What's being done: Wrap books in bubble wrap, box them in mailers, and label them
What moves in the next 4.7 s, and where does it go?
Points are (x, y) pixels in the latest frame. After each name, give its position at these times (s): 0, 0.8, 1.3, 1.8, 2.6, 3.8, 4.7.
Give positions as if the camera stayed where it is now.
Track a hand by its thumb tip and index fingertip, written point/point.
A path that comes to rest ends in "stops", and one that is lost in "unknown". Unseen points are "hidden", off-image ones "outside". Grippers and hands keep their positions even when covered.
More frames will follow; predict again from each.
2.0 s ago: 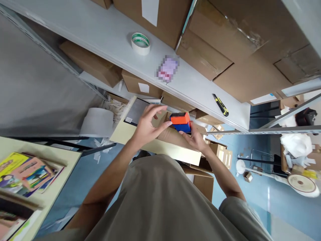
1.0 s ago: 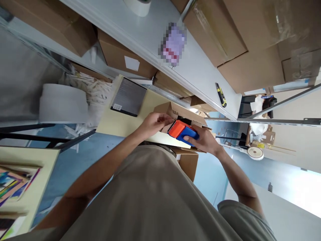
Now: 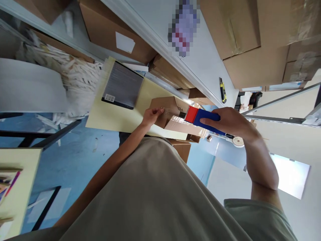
orange and blue tape dispenser: (203, 119) (200, 120) (198, 123) (201, 120) (203, 122) (194, 124) (211, 131)
cardboard box with white label: (175, 116) (175, 118) (176, 120) (179, 119) (184, 118) (181, 120) (174, 117)
left hand: (167, 107)/(162, 113) (176, 122)/(172, 111) (177, 122)/(177, 106) (177, 121)/(180, 110) (175, 121)/(178, 109) (167, 113)/(166, 113) (158, 110)/(157, 110)
right hand: (199, 120)/(214, 126) (195, 121)/(210, 127) (192, 125)/(207, 127) (196, 121)/(210, 124) (198, 123)/(209, 127) (191, 126)/(192, 123) (209, 132)/(212, 135)

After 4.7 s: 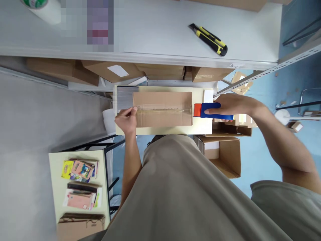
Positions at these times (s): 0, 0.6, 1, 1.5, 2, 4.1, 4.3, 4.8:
orange and blue tape dispenser: (211, 110) (226, 106) (224, 105) (201, 109) (204, 101) (162, 28) stops
cardboard box with white label: (163, 109) (163, 108) (161, 107) (162, 108) (162, 108) (154, 99) (161, 98) (164, 108)
left hand: (133, 108)/(135, 108) (135, 108)/(135, 106) (132, 108)/(132, 107) (132, 109)/(131, 107) (133, 108)/(131, 107) (137, 116)/(137, 115) (148, 123)/(146, 120) (144, 105)/(145, 102)
right hand: (202, 113)/(220, 116) (219, 110)/(232, 111) (216, 107)/(228, 110) (198, 111)/(205, 111) (202, 102)/(207, 108) (193, 115)/(192, 111) (191, 121)/(192, 120) (192, 103)/(190, 107)

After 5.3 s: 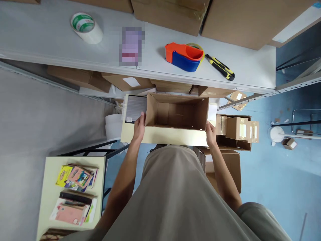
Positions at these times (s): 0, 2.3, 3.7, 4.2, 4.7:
dark book in translucent wrap: (136, 108) (141, 108) (177, 119) (176, 114) (176, 114)
left hand: (143, 111)/(151, 117) (131, 110)/(135, 112) (171, 115)/(173, 115) (147, 110)/(148, 104) (159, 114)/(153, 114)
right hand: (208, 119)/(201, 124) (150, 117)/(154, 116) unknown

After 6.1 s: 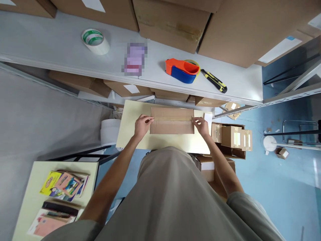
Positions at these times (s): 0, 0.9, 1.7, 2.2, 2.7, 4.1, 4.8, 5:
orange and blue tape dispenser: (183, 70) (183, 70) (181, 71) (174, 88) (163, 123) (163, 130) (141, 121) (141, 121)
left hand: (153, 119)/(154, 119) (153, 123)/(154, 123) (176, 85)/(179, 83) (167, 108)/(166, 106) (159, 134)/(160, 132) (141, 123)/(144, 127) (148, 121)/(149, 126) (150, 121)/(151, 126)
right hand: (191, 119)/(191, 120) (191, 125)/(191, 125) (181, 80)/(186, 68) (170, 97)/(178, 93) (156, 131)/(160, 127) (158, 134)/(177, 136) (139, 125)/(157, 125) (140, 125)/(157, 125)

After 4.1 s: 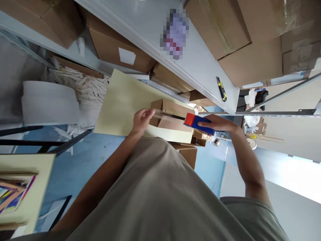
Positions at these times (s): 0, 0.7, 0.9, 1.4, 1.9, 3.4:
orange and blue tape dispenser: (199, 124) (181, 112) (181, 113) (180, 113) (178, 114) (182, 119)
left hand: (158, 110)/(155, 114) (155, 108)/(152, 113) (156, 108)/(154, 114) (154, 112)/(150, 108) (165, 119)/(163, 105) (160, 114)/(156, 111)
right hand: (194, 126)/(201, 130) (174, 114)/(187, 117) (173, 114)/(188, 117) (172, 113)/(187, 118) (171, 113)/(185, 119) (185, 123)/(188, 119)

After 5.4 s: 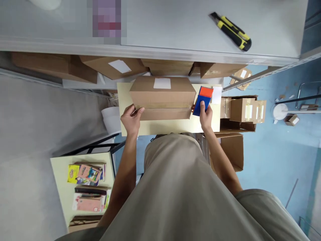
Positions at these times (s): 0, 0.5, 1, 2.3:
orange and blue tape dispenser: (203, 100) (181, 114) (191, 123) (192, 132)
cardboard box with white label: (162, 99) (150, 102) stops
left hand: (142, 108)/(141, 107) (136, 119)/(133, 115) (167, 128)/(167, 124) (185, 132)/(183, 133)
right hand: (203, 99)/(199, 108) (173, 115)/(178, 121) (190, 128)/(193, 124) (195, 138)/(194, 129)

